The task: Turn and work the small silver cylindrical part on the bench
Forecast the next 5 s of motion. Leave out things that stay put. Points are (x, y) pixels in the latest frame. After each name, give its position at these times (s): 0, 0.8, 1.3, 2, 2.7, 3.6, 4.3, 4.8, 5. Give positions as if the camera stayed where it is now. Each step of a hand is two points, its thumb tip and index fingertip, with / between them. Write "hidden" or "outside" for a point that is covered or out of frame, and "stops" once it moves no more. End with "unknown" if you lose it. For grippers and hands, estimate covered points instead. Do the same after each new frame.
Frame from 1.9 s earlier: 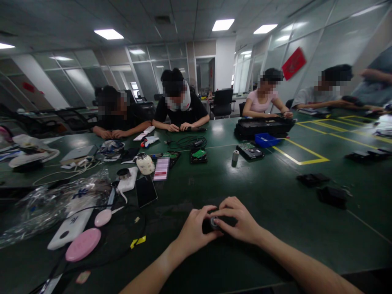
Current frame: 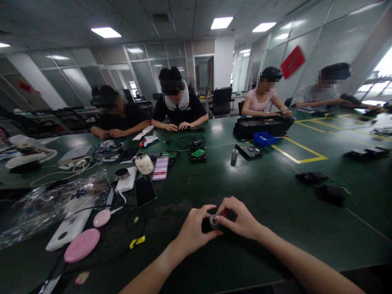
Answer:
right hand: (216, 218)/(216, 216) (226, 206)/(222, 199) (218, 211)/(216, 210) (217, 211)/(225, 221) (225, 206)/(221, 204) (220, 216)/(217, 215) (221, 216)/(223, 225) (222, 223)/(220, 224) (220, 226)/(213, 212)

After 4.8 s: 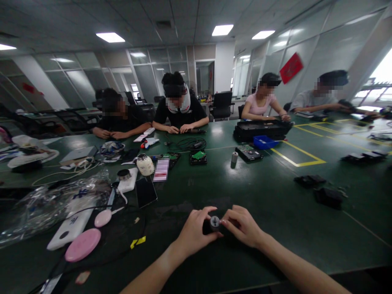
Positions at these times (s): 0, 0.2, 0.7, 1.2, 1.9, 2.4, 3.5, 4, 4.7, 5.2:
left hand: (221, 238)/(216, 210) (221, 236)/(217, 210) (219, 236)/(218, 211) (224, 240)/(218, 212) (225, 240)/(218, 212) (223, 240)/(218, 213) (224, 238)/(220, 222) stops
right hand: (222, 223)/(221, 224) (220, 226)/(213, 213) (216, 228)/(209, 219) (216, 227)/(215, 223) (224, 211)/(221, 206) (216, 223)/(214, 223) (222, 218)/(221, 217) (221, 218)/(219, 215) (227, 214)/(224, 209) (228, 213)/(226, 207)

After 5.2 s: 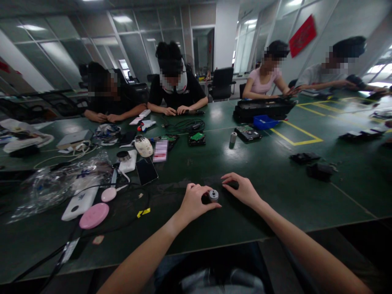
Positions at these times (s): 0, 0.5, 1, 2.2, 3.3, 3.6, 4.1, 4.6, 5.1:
right hand: (225, 186)/(223, 181) (218, 197)/(215, 194) (217, 197)/(210, 197) (219, 184)/(217, 183) (217, 195)/(216, 195) (216, 196)/(214, 197) (216, 197)/(212, 193) (216, 200)/(210, 190) (218, 195)/(215, 190)

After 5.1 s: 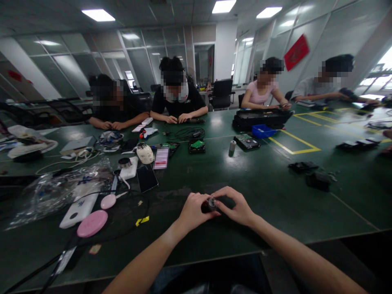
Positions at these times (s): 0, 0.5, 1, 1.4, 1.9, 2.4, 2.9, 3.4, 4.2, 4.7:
right hand: (218, 203)/(214, 198) (216, 203)/(214, 202) (224, 193)/(221, 194) (223, 192)/(220, 192) (216, 204)/(212, 207) (216, 202)/(217, 202) (216, 203)/(215, 203) (223, 191)/(222, 191) (217, 203)/(216, 205) (215, 202)/(216, 204)

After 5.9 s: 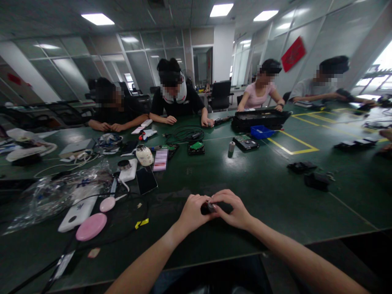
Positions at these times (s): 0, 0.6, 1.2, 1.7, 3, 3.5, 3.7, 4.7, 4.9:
right hand: (217, 206)/(211, 203) (226, 200)/(219, 208) (227, 201)/(230, 212) (226, 201)/(223, 211) (215, 206)/(207, 198) (215, 200)/(213, 199) (217, 195)/(215, 193) (215, 204)/(213, 203) (214, 204)/(212, 202)

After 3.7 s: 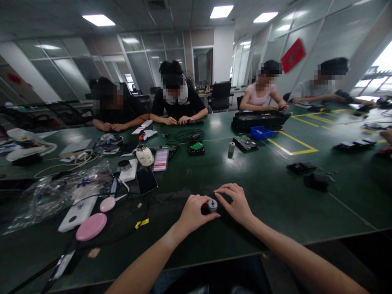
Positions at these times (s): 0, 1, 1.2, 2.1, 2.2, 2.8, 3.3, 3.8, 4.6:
left hand: (220, 217)/(214, 204) (220, 217)/(213, 205) (219, 217)/(213, 205) (218, 215)/(213, 204) (217, 215)/(212, 204) (216, 215)/(213, 204) (217, 214)/(213, 205) (213, 206)/(210, 190) (204, 193)/(202, 193)
right hand: (217, 195)/(215, 193) (215, 204)/(213, 203) (215, 204)/(212, 202) (214, 206)/(213, 200) (215, 208)/(210, 199) (213, 208)/(214, 203) (216, 209)/(211, 205) (222, 204)/(214, 193) (213, 215)/(208, 197)

